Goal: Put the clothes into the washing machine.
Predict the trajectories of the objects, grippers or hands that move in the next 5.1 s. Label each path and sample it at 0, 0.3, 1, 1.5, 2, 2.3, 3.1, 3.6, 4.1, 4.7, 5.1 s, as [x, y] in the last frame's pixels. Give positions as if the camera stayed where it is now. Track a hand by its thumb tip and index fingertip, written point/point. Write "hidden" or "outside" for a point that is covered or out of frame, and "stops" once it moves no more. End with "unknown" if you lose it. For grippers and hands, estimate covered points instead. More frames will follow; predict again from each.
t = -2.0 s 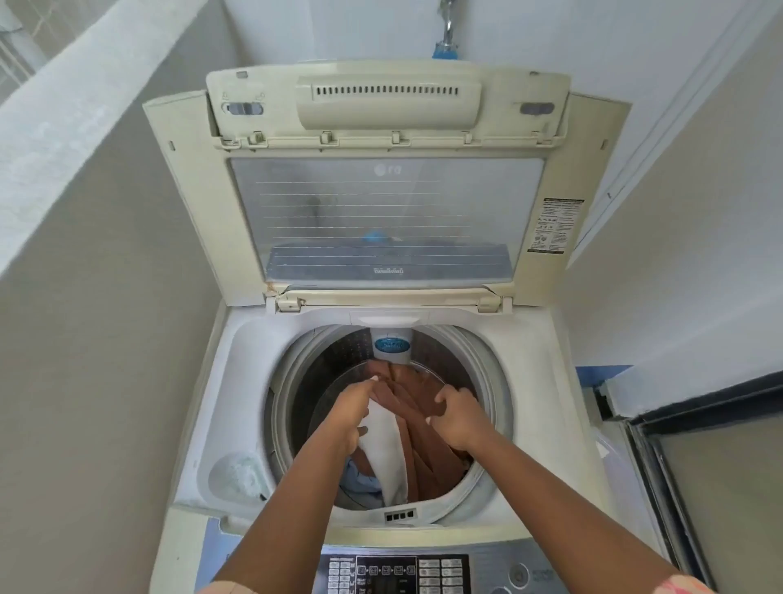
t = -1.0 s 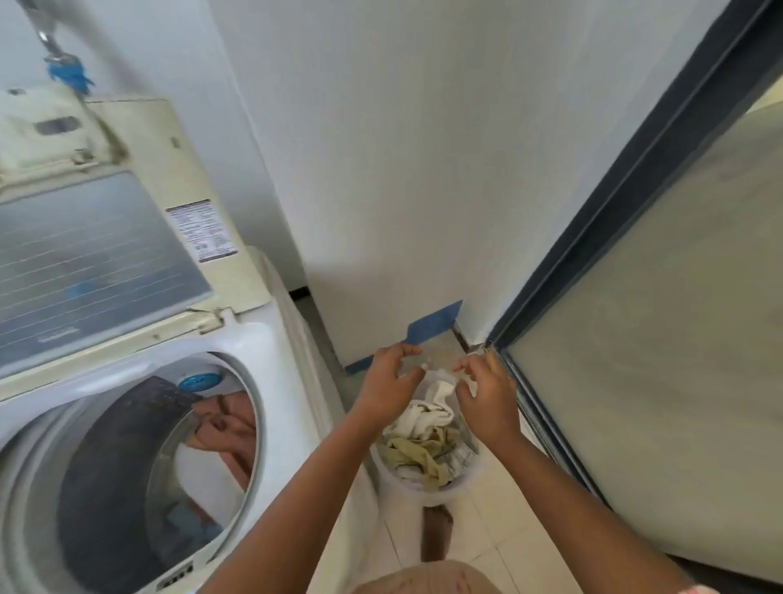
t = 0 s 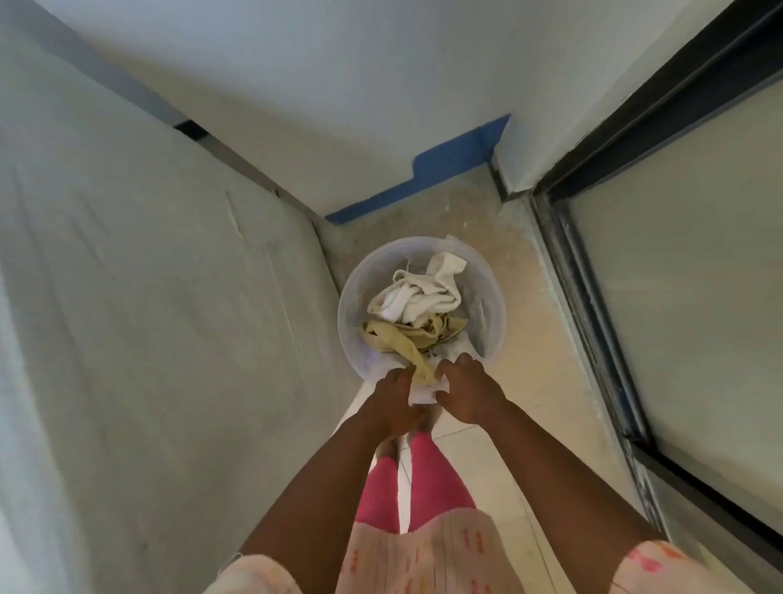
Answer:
pale yellow garment: [411, 338] [411, 338] [417, 347] [339, 380] [389, 382] [392, 332] [396, 305] [394, 249] [318, 197] [85, 287] [133, 339]
left hand: [427, 409]/[412, 371] [399, 397]/[393, 357] [395, 430]/[386, 365] [306, 410]/[330, 381] unknown
right hand: [432, 392]/[438, 373] [411, 396]/[411, 369] [369, 414]/[366, 399] outside/[60, 564] [327, 470]/[358, 433] [336, 505]/[286, 478] [308, 564]/[303, 525] unknown

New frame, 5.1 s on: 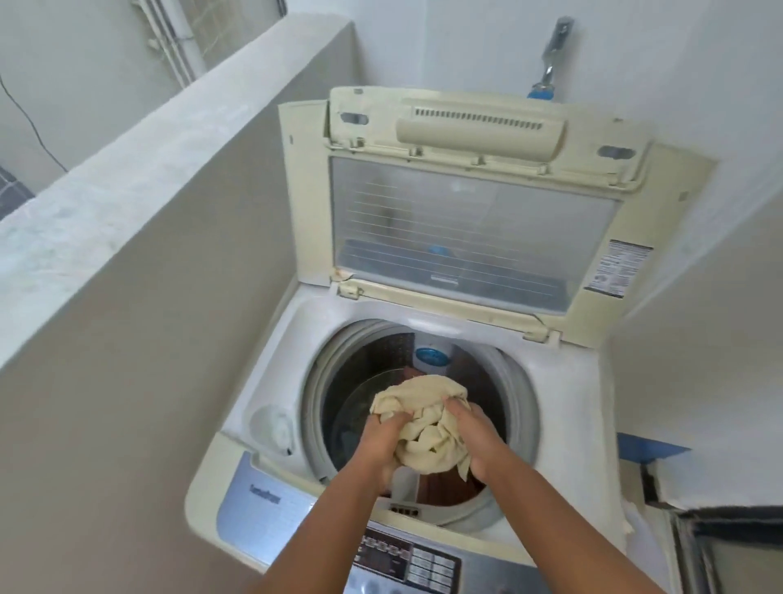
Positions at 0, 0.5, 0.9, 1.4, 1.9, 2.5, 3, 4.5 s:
pale yellow garment: [425, 423] [383, 403] [354, 410] stops
white towel: [582, 527] [582, 527] [582, 527] [582, 527] [582, 527] [582, 527] [582, 527] [718, 579]
left hand: [413, 416]/[409, 405] [360, 394]/[337, 385] [371, 402]/[376, 403] [486, 427]/[490, 424] [707, 470]/[704, 464] [699, 516]/[693, 518] [649, 541]/[636, 525] outside/[701, 540]
right hand: [442, 397]/[442, 401] [393, 376]/[408, 378] [401, 392]/[405, 395] [525, 422]/[522, 425] [733, 508]/[727, 506] [753, 554]/[745, 548] [643, 558]/[642, 555] [730, 573]/outside

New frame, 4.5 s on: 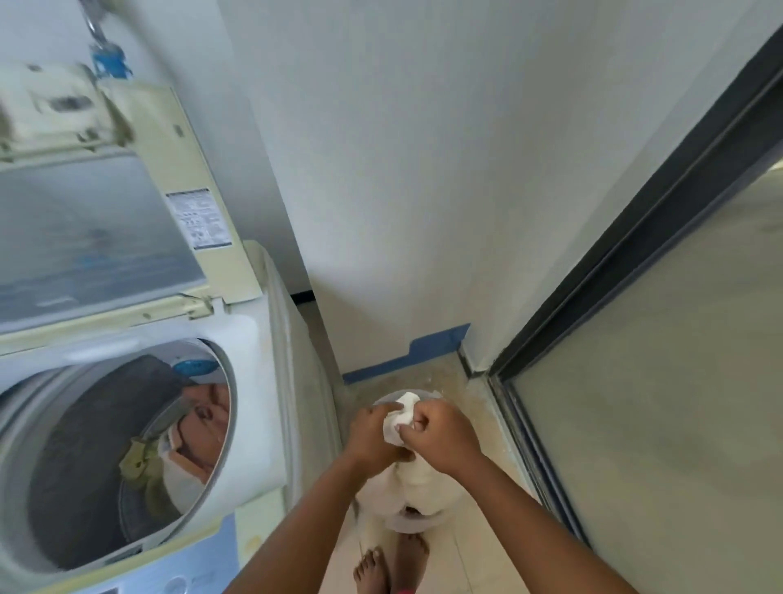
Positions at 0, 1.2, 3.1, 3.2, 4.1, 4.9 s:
white towel: [404, 435] [392, 410] [276, 362] [248, 384] [193, 438] [137, 485]
left hand: [417, 457]/[402, 408] [403, 459]/[353, 368] unknown
right hand: [401, 427]/[422, 434] [411, 390]/[417, 368] [281, 379]/[266, 386] [242, 398]/[239, 393] [117, 452]/[167, 426] [165, 442]/[171, 407]

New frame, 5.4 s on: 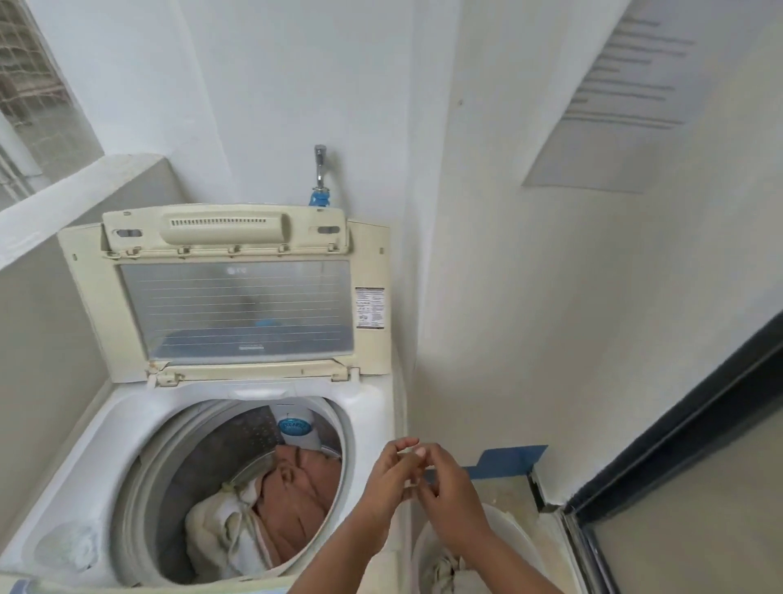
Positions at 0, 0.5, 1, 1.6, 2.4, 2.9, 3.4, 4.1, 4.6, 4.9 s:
light beige jeans: [450, 576] [450, 576] [450, 576] [450, 576] [520, 525] [483, 497] [469, 480] [457, 478] [501, 464] [507, 453]
left hand: [424, 455]/[422, 448] [512, 513]/[505, 504] [515, 573]/[504, 563] outside/[472, 584] [561, 560]/[540, 486] [498, 424]/[501, 414] [466, 403]/[472, 398] [440, 398]/[440, 391] [538, 508]/[515, 419] [499, 436]/[497, 408]
right hand: [417, 476]/[407, 456] [555, 543]/[545, 515] outside outside [534, 476]/[534, 501] [573, 462]/[568, 402] [501, 583]/[533, 467] [565, 534]/[568, 550] [529, 433]/[529, 453] [561, 431]/[581, 397]

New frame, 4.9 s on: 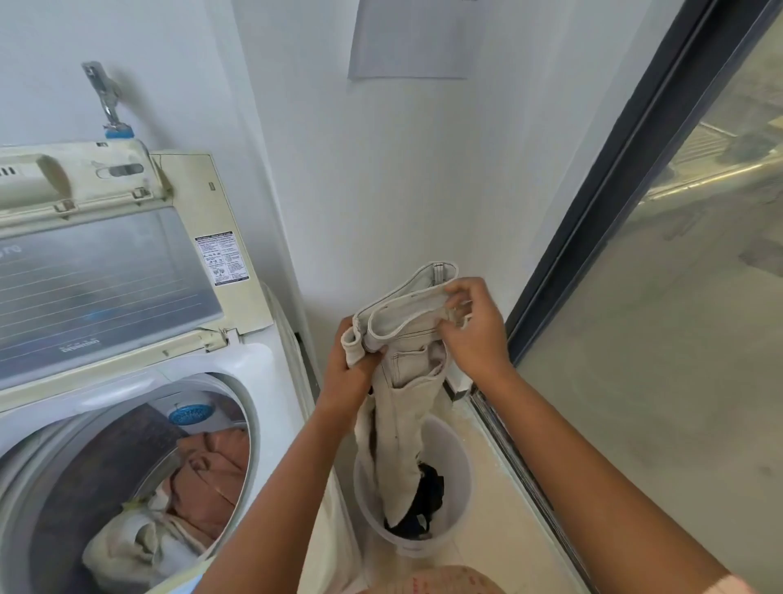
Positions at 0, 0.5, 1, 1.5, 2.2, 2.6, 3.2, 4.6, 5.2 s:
light beige jeans: [401, 361] [397, 378] [411, 338] [414, 323] [413, 362] [435, 335] [424, 346] [389, 355] [191, 408]
left hand: [384, 347]/[377, 322] [379, 335]/[377, 309] [420, 409]/[355, 306] [359, 348]/[358, 344] [411, 382]/[377, 314] [425, 421]/[342, 338] [384, 362]/[390, 352] [363, 387]/[347, 356] [74, 481]/[75, 450]
right hand: [436, 324]/[446, 288] [391, 403]/[402, 310] [414, 298]/[442, 282] [453, 326]/[428, 348] [402, 371]/[426, 308] [447, 324]/[497, 286] [451, 341]/[451, 326] [489, 339]/[449, 338] [259, 375]/[275, 354]

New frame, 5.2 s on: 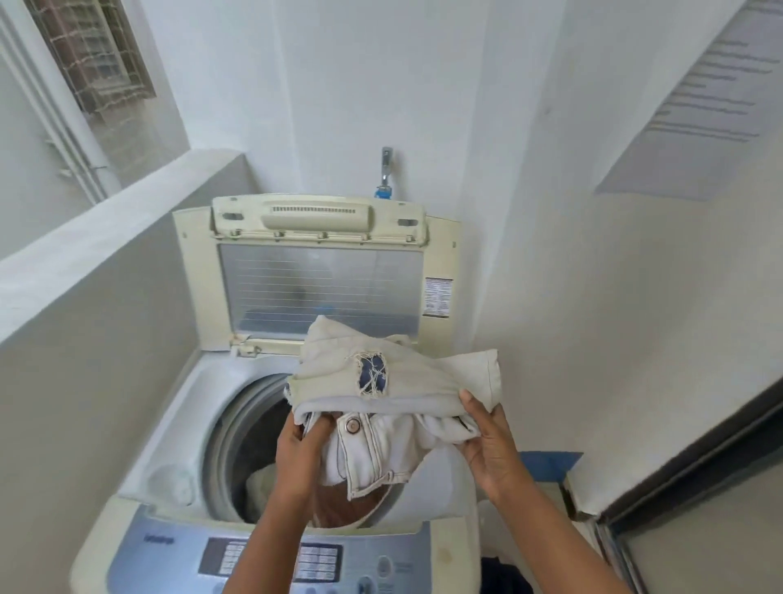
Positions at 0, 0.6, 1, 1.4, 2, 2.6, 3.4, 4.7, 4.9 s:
light beige jeans: [385, 402] [317, 457] [318, 465] [320, 459] [334, 448] stops
dark navy garment: [504, 577] [504, 577] [504, 577] [504, 577] [504, 577] [504, 577] [504, 577] [555, 530] [563, 543]
left hand: [338, 415]/[332, 396] [259, 438]/[258, 442] [269, 433]/[247, 434] [275, 421]/[269, 417] [329, 427]/[329, 419] [491, 428]/[495, 415] [543, 564]/[534, 554] [558, 553]/[547, 549] [577, 529]/[573, 529]
right hand: [458, 396]/[463, 385] [352, 430]/[373, 438] [344, 425]/[372, 450] [350, 424]/[386, 436] [378, 424]/[377, 413] [578, 490]/[578, 481] [570, 579]/[573, 580] [552, 528]/[545, 534] [575, 487]/[566, 500]

